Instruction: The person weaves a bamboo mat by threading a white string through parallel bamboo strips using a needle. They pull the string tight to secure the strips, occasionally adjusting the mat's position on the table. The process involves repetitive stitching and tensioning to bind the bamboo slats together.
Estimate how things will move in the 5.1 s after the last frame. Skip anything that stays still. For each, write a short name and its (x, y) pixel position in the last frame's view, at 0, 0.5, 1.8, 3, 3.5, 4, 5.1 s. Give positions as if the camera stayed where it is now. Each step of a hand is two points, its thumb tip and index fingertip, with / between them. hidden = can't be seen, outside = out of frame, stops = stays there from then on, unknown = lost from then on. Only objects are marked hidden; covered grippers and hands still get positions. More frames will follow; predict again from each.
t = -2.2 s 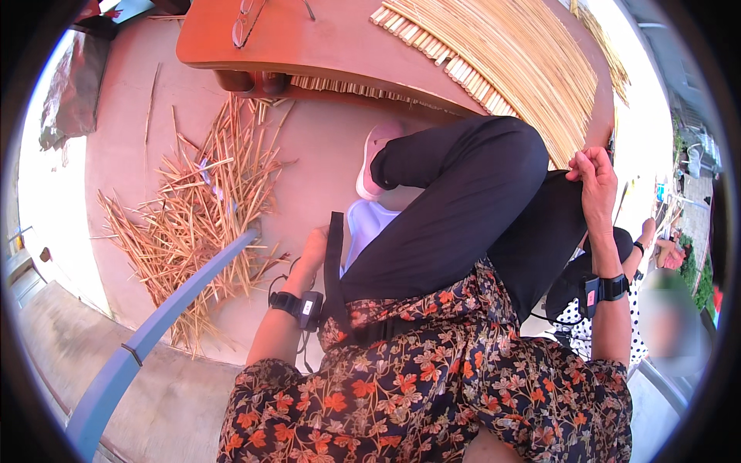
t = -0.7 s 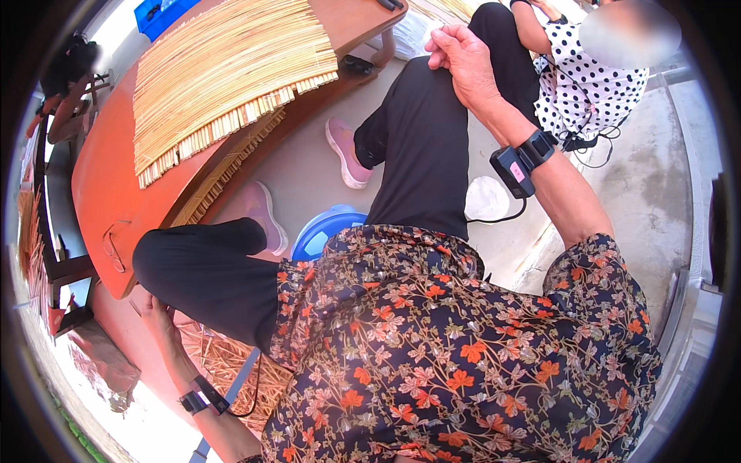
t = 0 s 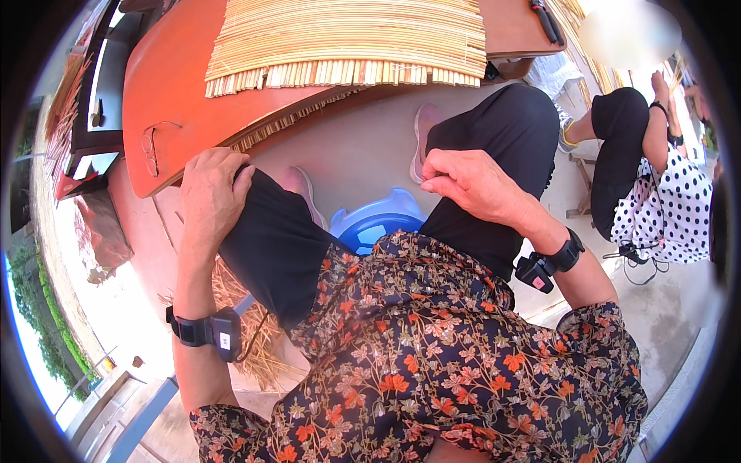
long white string: hidden hidden (211, 165) (211, 165) (216, 163) (222, 161) (208, 191)
left hand: (250, 171)/(245, 160) (285, 204)/(275, 207) (282, 230)/(291, 223) (252, 202)/(252, 195) (238, 128)/(239, 127) (246, 155)/(246, 153) (225, 189)/(233, 190)
right hand: (429, 189)/(438, 180) (378, 214)/(379, 204) (195, 77)/(202, 72) (196, 90)/(202, 86) (196, 101)/(203, 95) stops

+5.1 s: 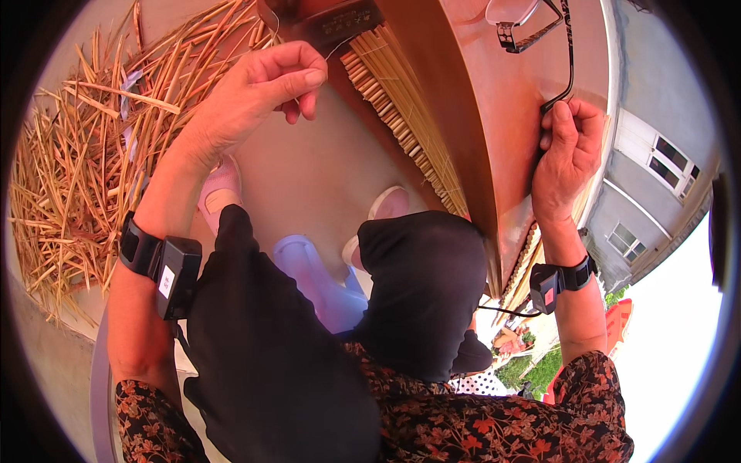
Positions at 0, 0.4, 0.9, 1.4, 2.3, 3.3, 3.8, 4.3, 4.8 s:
long white string: (333, 50) (223, 150) (190, 235) (257, 389) outside (136, 156) (93, 318) (136, 227) (358, 375)
bunch of loose bamboo scraps: (203, 56) (203, 56) (203, 56) (203, 56) (203, 56) (203, 56) (207, 61) (142, 33) (91, 68)
left hand: (325, 74)/(319, 85) (234, 214)/(235, 218) (199, 277)/(202, 282) (274, 423)/(274, 424) outside (254, 15)/outside (293, 110)/(315, 89) (159, 47)/(161, 27) (251, 132)/(266, 129)
right hand: (560, 104)/(556, 107) (554, 96)/(551, 99) (541, 86)/(535, 89) (594, 237)/(580, 229) (479, 419)/(480, 414) (502, 348)/(506, 351) (513, 348)/(513, 351) (514, 355)/(510, 357) (517, 346)/(508, 346)

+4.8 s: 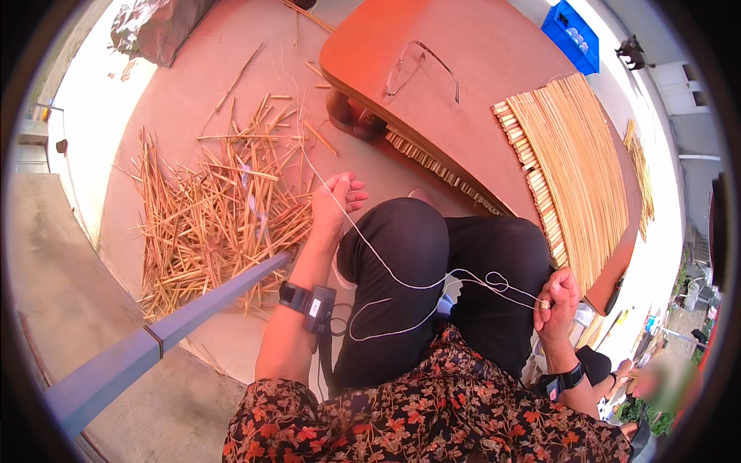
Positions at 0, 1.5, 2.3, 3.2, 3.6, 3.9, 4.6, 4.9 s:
long white string: (399, 281) (577, 337) (581, 239) (587, 242) (592, 232) (594, 220) (577, 241) (575, 240)
left hand: (342, 175)/(351, 176) (545, 353)/(543, 352) (601, 199)/(597, 197) (608, 231)/(608, 228) (614, 214)/(613, 210) (615, 194)/(612, 190) (609, 223)/(613, 222) (608, 215)/(610, 216)
right hand: (557, 279)/(553, 286) (587, 362)/(581, 364) (616, 225)/(608, 228) (620, 222)/(613, 225) (618, 218)/(612, 222) (621, 219)/(614, 224) (607, 215)/(601, 221) (605, 214)/(601, 216)

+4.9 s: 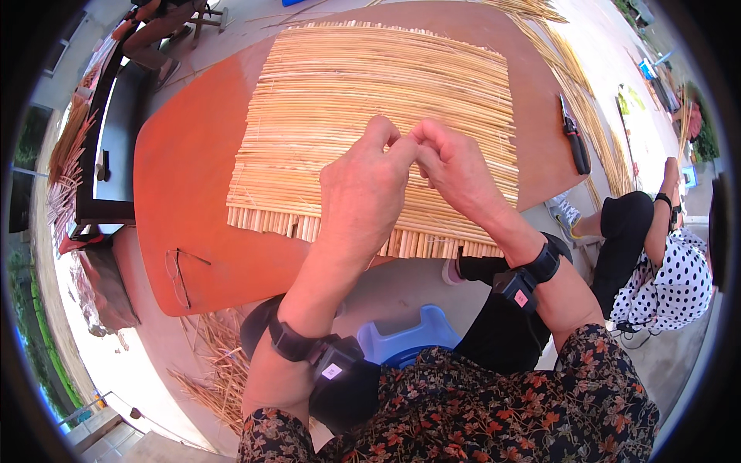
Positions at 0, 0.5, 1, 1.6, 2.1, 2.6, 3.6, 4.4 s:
long white string: (386, 249) (376, 250) (374, 254) (379, 247) (400, 228) (365, 198) (358, 185) (392, 211)
metal sewing needle: hidden hidden (399, 143) (392, 135) (402, 155) hidden hidden (359, 153)
left hand: (401, 159)/(408, 153) (396, 156)/(394, 154) (390, 151)/(383, 151) (393, 148)/(389, 154) (408, 163)/(403, 170) (317, 191)/(313, 192) (297, 181)/(296, 176) (369, 166)/(365, 175)
right hand: (412, 148)/(416, 152) (415, 147)/(419, 147) (409, 161)/(403, 155) (404, 161)/(393, 152) (417, 178)/(419, 182) (413, 210)/(417, 212) (408, 214)/(413, 214) (433, 126)/(426, 131)

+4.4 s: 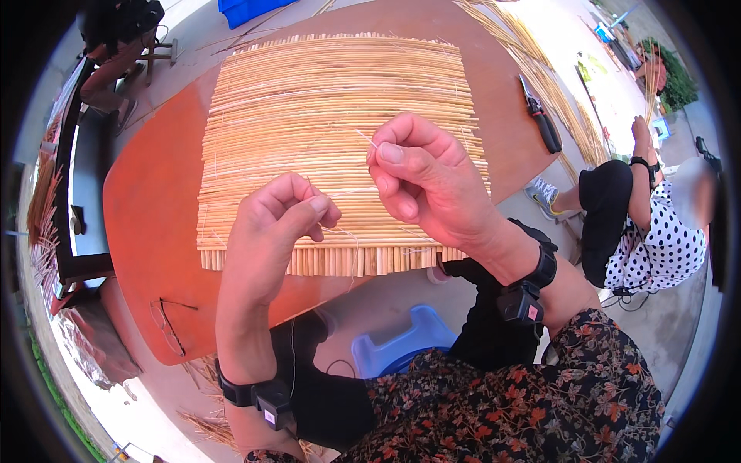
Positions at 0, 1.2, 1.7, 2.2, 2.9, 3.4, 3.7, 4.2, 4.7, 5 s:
long white string: (353, 249) (316, 454) (344, 461) (332, 384) (314, 424) (348, 157) (332, 162) (312, 182) (306, 191) (309, 195)
metal sewing needle: (311, 186) hidden hidden (162, 102) (189, 76) (313, 89) (307, 103) (303, 173) (296, 184) (302, 176)
left hand: (324, 199)/(323, 209) (276, 132)/(278, 137) (233, 114)/(235, 116) (174, 101)/(181, 97) (206, 79)/(217, 85) (319, 113)/(315, 116) (312, 118)/(307, 122) (293, 162)/(259, 91) (247, 117)/(259, 134) (255, 97)/(268, 116)

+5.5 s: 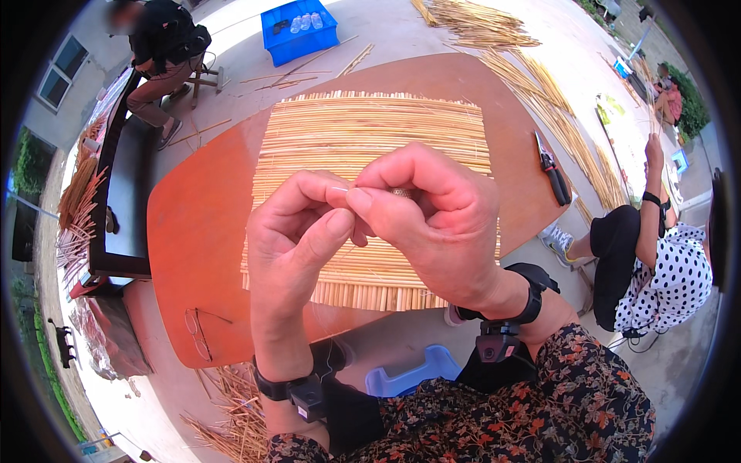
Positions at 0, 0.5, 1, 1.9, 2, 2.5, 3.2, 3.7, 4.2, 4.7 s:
long white string: (343, 192) (351, 186) (354, 190) (351, 191) (351, 191) (353, 191) (347, 187) (346, 192) (335, 216) (327, 236)
metal sewing needle: (346, 212) (342, 189) (345, 187) (345, 190) (345, 190) (348, 191) (343, 187) (346, 223) (349, 263) (334, 277)
left hand: (346, 211)/(346, 198) (344, 205)/(340, 200) (347, 201)/(344, 197) (347, 205)/(337, 200) (348, 207)/(339, 200) (348, 207)/(339, 200) (344, 205)/(336, 197) (351, 205)/(345, 192) (329, 217)/(326, 199) (295, 211)/(297, 206)
right hand: (361, 198)/(361, 198) (369, 196)/(370, 191) (370, 201)/(378, 200) (363, 200)/(377, 203) (363, 201)/(377, 203) (363, 200)/(377, 202) (361, 199)/(358, 185) (359, 200)/(359, 192) (349, 216)/(346, 228) (328, 245)/(329, 245)

